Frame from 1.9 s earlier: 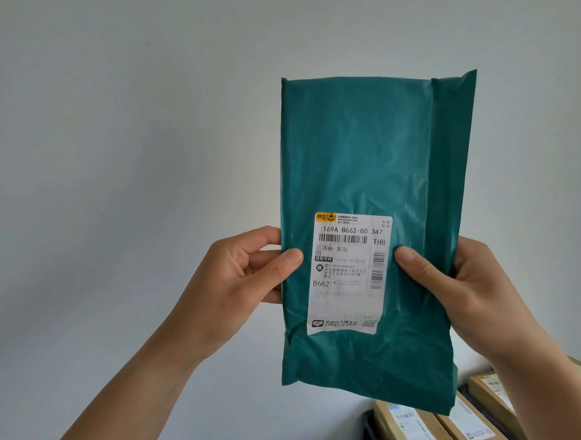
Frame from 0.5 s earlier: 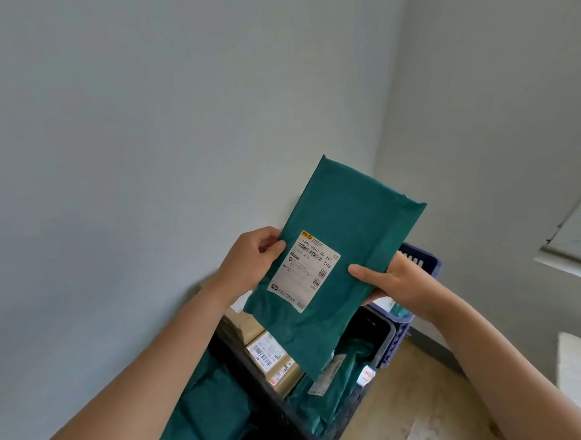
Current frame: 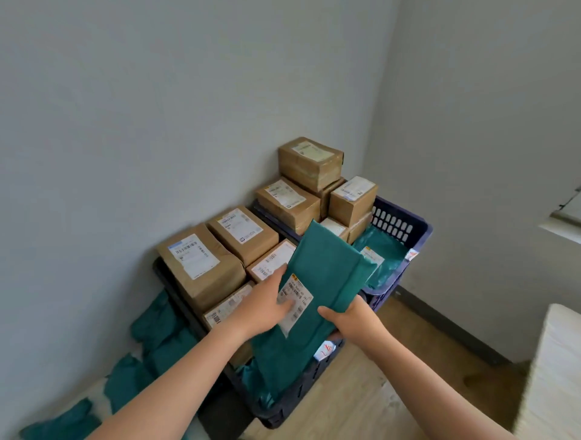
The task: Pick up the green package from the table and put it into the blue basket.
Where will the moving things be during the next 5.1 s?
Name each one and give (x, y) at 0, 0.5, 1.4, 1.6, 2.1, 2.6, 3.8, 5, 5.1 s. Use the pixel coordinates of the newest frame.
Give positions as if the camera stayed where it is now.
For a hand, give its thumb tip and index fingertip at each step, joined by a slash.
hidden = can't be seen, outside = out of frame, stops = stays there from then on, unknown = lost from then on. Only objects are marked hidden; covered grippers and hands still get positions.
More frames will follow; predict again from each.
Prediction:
flat green package with yellow-logo label: (310, 304) (306, 317) (296, 335) (298, 341) stops
long green package with yellow-logo label: (62, 426) (62, 426) (62, 426) (62, 426) (62, 426) (62, 426) (62, 426) outside outside
left hand: (297, 295)/(295, 264) (305, 335)/(298, 312) (299, 347)/(289, 353) (290, 373)/(282, 356) (297, 290)/(300, 287) (260, 259)/(265, 247) outside outside outside
right hand: (321, 309)/(321, 301) (316, 334)/(311, 334) (308, 333)/(314, 318) (310, 354)/(314, 342) (303, 264)/(298, 266) (388, 244)/(370, 238) outside/(52, 432) outside outside

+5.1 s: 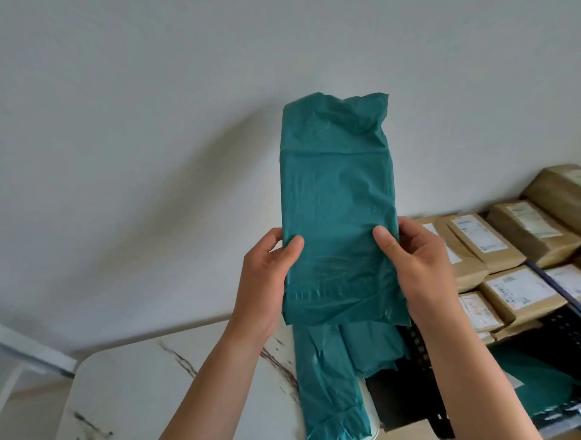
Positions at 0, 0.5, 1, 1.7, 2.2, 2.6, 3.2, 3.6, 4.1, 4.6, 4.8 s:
long green package with yellow-logo label: (340, 211) (337, 199) (398, 142) (392, 178) (396, 133) (384, 141) (485, 1) (457, 4) (319, 110) (452, 201) (576, 229)
left hand: (298, 239)/(305, 236) (316, 229)/(323, 237) (334, 195)/(314, 161) (350, 127)/(352, 134) (353, 131)/(300, 57) (332, 150)/(337, 84) (342, 88)/outside (320, 97)/outside (266, 133)/(263, 63) (383, 240)/(399, 198) (446, 249)/(455, 243)
right hand: (378, 227)/(370, 227) (360, 229)/(377, 206) (429, 182)/(413, 156) (416, 157)/(401, 88) (436, 134)/(414, 127) (462, 138)/(422, 139) outside/(528, 63) outside/(496, 67) (398, 110)/(362, 104) (524, 188)/(506, 177) outside

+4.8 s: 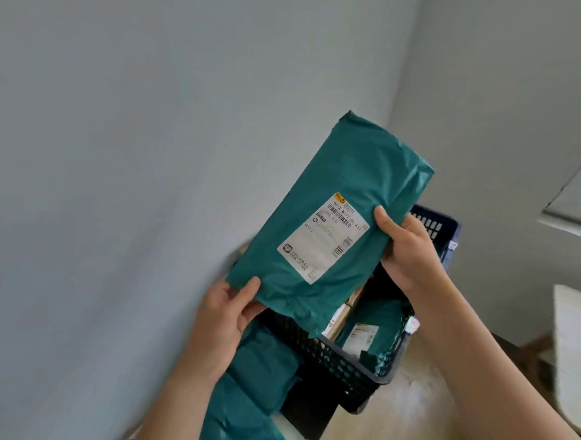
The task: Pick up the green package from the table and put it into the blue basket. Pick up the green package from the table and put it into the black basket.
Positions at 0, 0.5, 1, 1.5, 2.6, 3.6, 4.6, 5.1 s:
long green package with yellow-logo label: (334, 222) (512, 188) (481, 182) (435, 224) (411, 258) (421, 251) stops
left hand: (259, 283)/(268, 269) (432, 249)/(428, 242) (440, 188)/(436, 179) (409, 220)/(409, 216) (418, 265)/(391, 255) (413, 202)/(409, 197) (318, 399)/(307, 371) (209, 402)/(212, 387)
right hand: (377, 209)/(366, 203) (533, 188)/(525, 185) (492, 189)/(484, 188) (459, 204)/(463, 198) (427, 255)/(409, 245) (427, 180)/(414, 182) (332, 310)/(316, 316) (236, 356)/(233, 353)

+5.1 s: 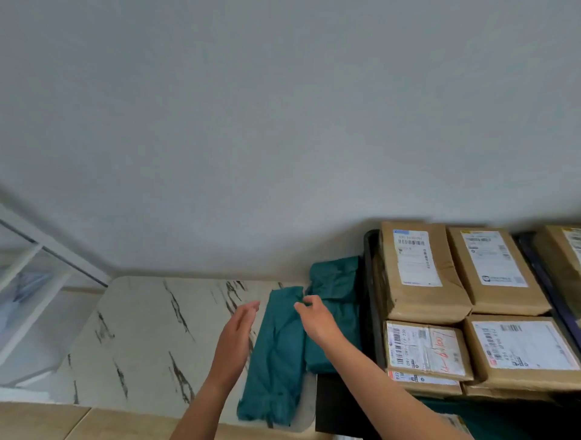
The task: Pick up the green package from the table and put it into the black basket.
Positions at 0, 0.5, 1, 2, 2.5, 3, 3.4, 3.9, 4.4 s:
green package with red-logo label: (275, 356) (272, 356) (245, 343) (151, 231) hidden hidden outside hidden hidden
left hand: (251, 308)/(263, 302) (261, 360)/(269, 351) (231, 333)/(239, 327) (102, 208)/(133, 189) outside outside outside unknown
right hand: (298, 301)/(304, 297) (275, 348)/(298, 344) (261, 343)/(264, 345) (307, 219)/(288, 234) outside unknown

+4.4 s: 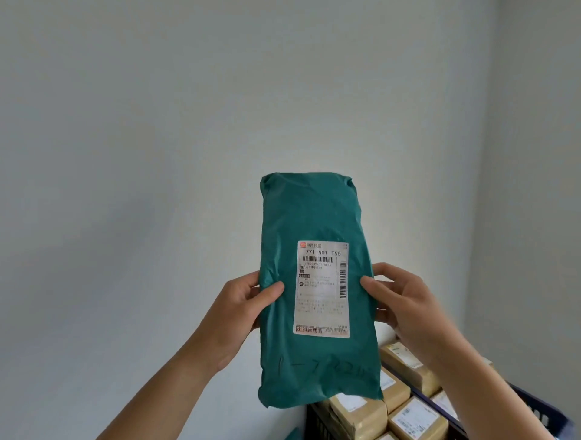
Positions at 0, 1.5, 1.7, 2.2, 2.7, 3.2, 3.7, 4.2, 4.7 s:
green package with red-logo label: (317, 289) (264, 293) (284, 300) (470, 350) (520, 412) outside outside outside outside
left hand: (281, 286)/(292, 280) (233, 293)/(246, 285) (254, 295)/(267, 290) (454, 337)/(453, 333) (505, 407)/(499, 402) outside/(443, 423) outside outside outside
right hand: (364, 276)/(354, 281) (309, 288)/(304, 290) (328, 297)/(324, 299) (526, 353)/(508, 340) outside/(573, 384) outside/(501, 439) outside outside outside

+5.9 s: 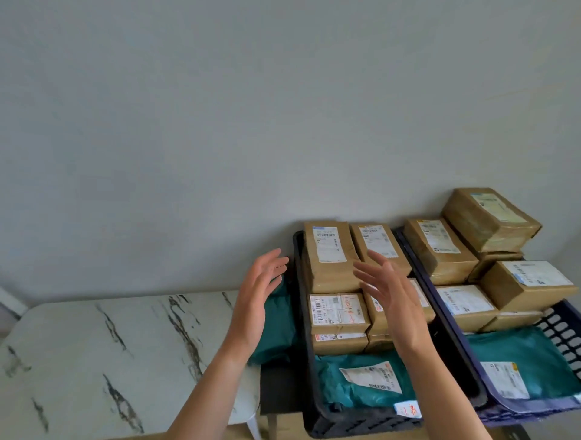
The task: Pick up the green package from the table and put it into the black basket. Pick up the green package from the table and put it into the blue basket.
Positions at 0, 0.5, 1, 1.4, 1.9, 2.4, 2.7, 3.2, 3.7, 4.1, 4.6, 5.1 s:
green package with crumpled end: (275, 325) (275, 325) (262, 313) (240, 325) (241, 231) (224, 103) (205, 94) (233, 56) (203, 46) (197, 102) (198, 121) (129, 74)
left hand: (270, 266)/(282, 252) (202, 255)/(219, 256) (239, 327)/(245, 327) (221, 335)/(224, 331) (203, 233)/(212, 229) (162, 127)/(169, 122) (162, 124)/(156, 110) (145, 104)/(134, 59) (127, 86)/(131, 75) outside (133, 73)/(146, 58) outside
right hand: (386, 263)/(367, 252) (254, 267)/(256, 262) (259, 320)/(281, 319) (235, 335)/(261, 335) (239, 236)/(243, 233) (215, 128)/(220, 133) (162, 130)/(199, 115) (198, 88)/(207, 73) (194, 52)/(244, 30) (186, 68)/(197, 78) (186, 63)/(192, 80) outside/(169, 61)

